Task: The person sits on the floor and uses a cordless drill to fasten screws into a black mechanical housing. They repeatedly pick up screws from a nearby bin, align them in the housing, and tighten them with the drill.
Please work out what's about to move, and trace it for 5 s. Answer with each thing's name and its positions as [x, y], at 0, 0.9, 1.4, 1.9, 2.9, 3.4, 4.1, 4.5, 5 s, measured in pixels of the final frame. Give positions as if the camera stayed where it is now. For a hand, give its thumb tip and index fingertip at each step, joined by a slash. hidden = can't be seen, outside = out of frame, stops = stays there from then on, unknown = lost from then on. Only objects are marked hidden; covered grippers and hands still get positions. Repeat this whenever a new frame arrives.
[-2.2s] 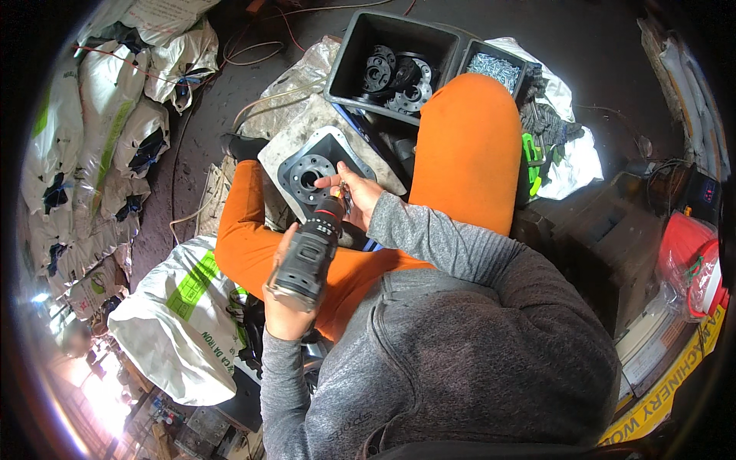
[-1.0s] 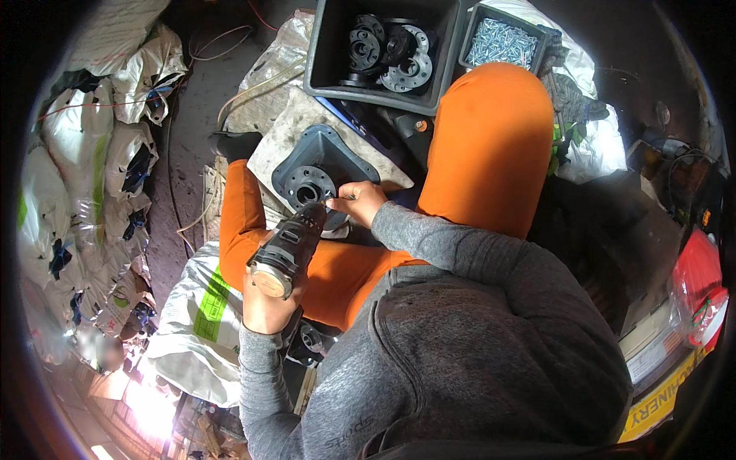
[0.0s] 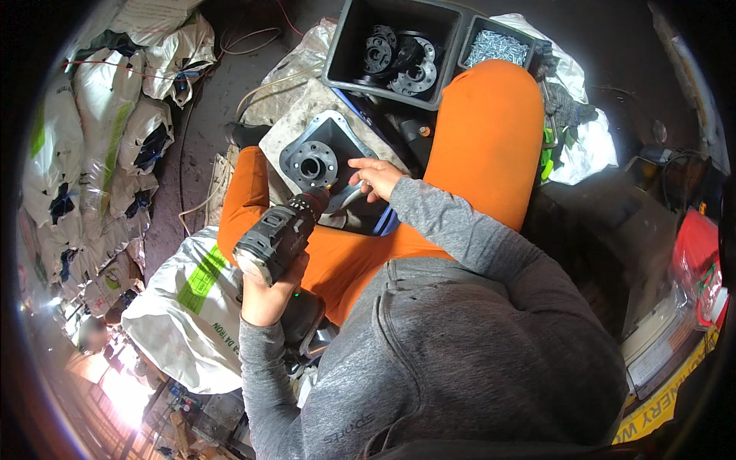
black cordless drill: [279, 235] [284, 256] [257, 247] [267, 236] [259, 193] [267, 185] [283, 160] [288, 246] [333, 283]
black flared housing with flange: [324, 162] [324, 162] [324, 158] [324, 158] [323, 160] [324, 155] [329, 163] [327, 153] [214, 285]
handful of silver screws: [365, 187] [361, 191] [359, 193] [344, 190] hidden hidden hidden hidden hidden
left hand: [301, 259]/[292, 244] [306, 284]/[299, 267] [279, 274]/[276, 258] [280, 266]/[275, 248] [260, 218]/[262, 199] [270, 214]/[271, 179] [296, 187]/[280, 161] [297, 266]/[276, 225] [219, 302]/[220, 297]
right hand: [358, 175]/[350, 163] [349, 198]/[320, 177] [333, 167]/[328, 189] [320, 167]/[323, 181] [328, 173]/[334, 175] [328, 173]/[337, 172] [332, 161]/[344, 154] [336, 142]/[345, 143] [233, 248]/[235, 245]

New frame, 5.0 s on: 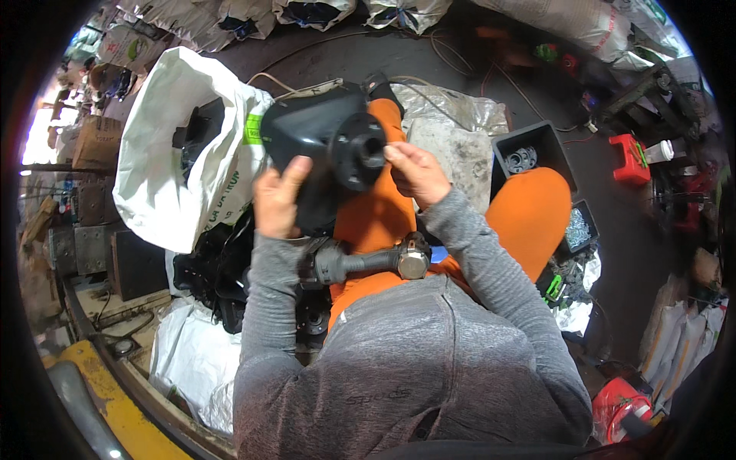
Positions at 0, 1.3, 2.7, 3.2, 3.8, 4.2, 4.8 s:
black cordless drill: [397, 259] [397, 259] [397, 259] [397, 259] [397, 259] [397, 259] [381, 230]
left hand: [306, 162]/[304, 160] [185, 144]/[161, 144] [428, 160]/[423, 147] [416, 149]/[417, 146] [429, 167]/[429, 155] [420, 160]/[406, 140] [365, 257]/[370, 234]
right hand: [391, 151]/[379, 150] [557, 211]/[551, 208] [468, 180]/[471, 177] [444, 166]/[453, 171] [437, 211]/[444, 208] [454, 202]/[446, 194] [464, 199]/[443, 188]

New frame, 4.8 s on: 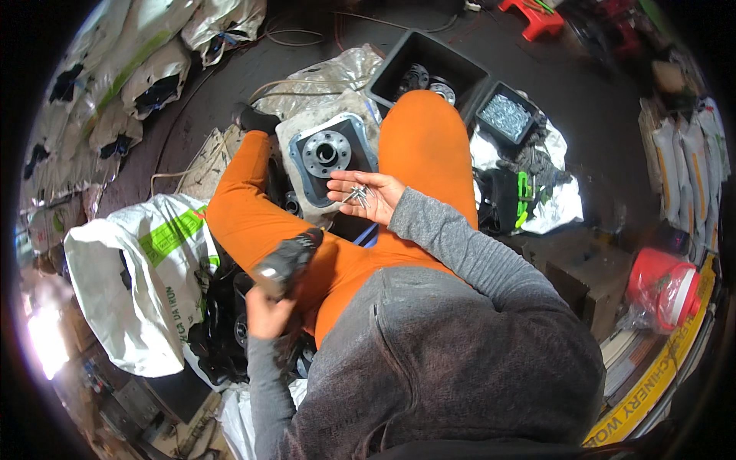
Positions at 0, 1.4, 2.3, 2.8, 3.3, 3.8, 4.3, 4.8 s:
black cordless drill: [287, 263] [265, 261] [256, 171] [253, 153] [257, 149] [268, 143] [274, 151] [270, 143]
round black flange with holes: [325, 153] [325, 153] [323, 161] [309, 159] [312, 158] [320, 158] stops
handful of silver screws: [359, 194] [357, 219] hidden hidden hidden hidden hidden hidden
left hand: [296, 290]/[289, 267] [285, 291]/[275, 263] [265, 201]/[260, 182] [256, 185]/[252, 161] [263, 178]/[258, 161] [269, 174]/[265, 161] [267, 179]/[271, 159] [285, 170]/[277, 161]
right hand: [354, 174]/[331, 177] [337, 202]/[332, 206] [338, 156]/[340, 159] [327, 162]/[330, 172] [327, 161]/[333, 165] [336, 161]/[346, 165] [340, 172]/[351, 179] [337, 166]/[349, 172]

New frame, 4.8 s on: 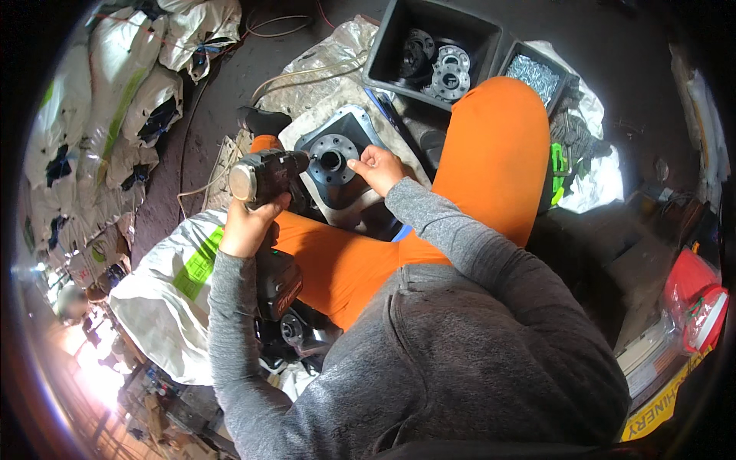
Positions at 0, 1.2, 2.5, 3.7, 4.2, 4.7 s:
black cordless drill: [263, 178] [303, 261] [282, 297] [275, 216] [284, 220] [268, 215]
handful of silver screws: hidden [387, 209] [398, 236] hidden hidden hidden
left hand: [287, 199]/[279, 188] [326, 288]/[318, 274] [300, 328]/[279, 279] [287, 242]/[281, 224] [286, 254]/[279, 220] [291, 244]/[285, 225]
right hand: [349, 165]/[364, 167] [377, 167]/[354, 203] [367, 239]/[366, 249] [345, 162]/[351, 166] [346, 168]/[350, 173] [342, 161]/[354, 165]

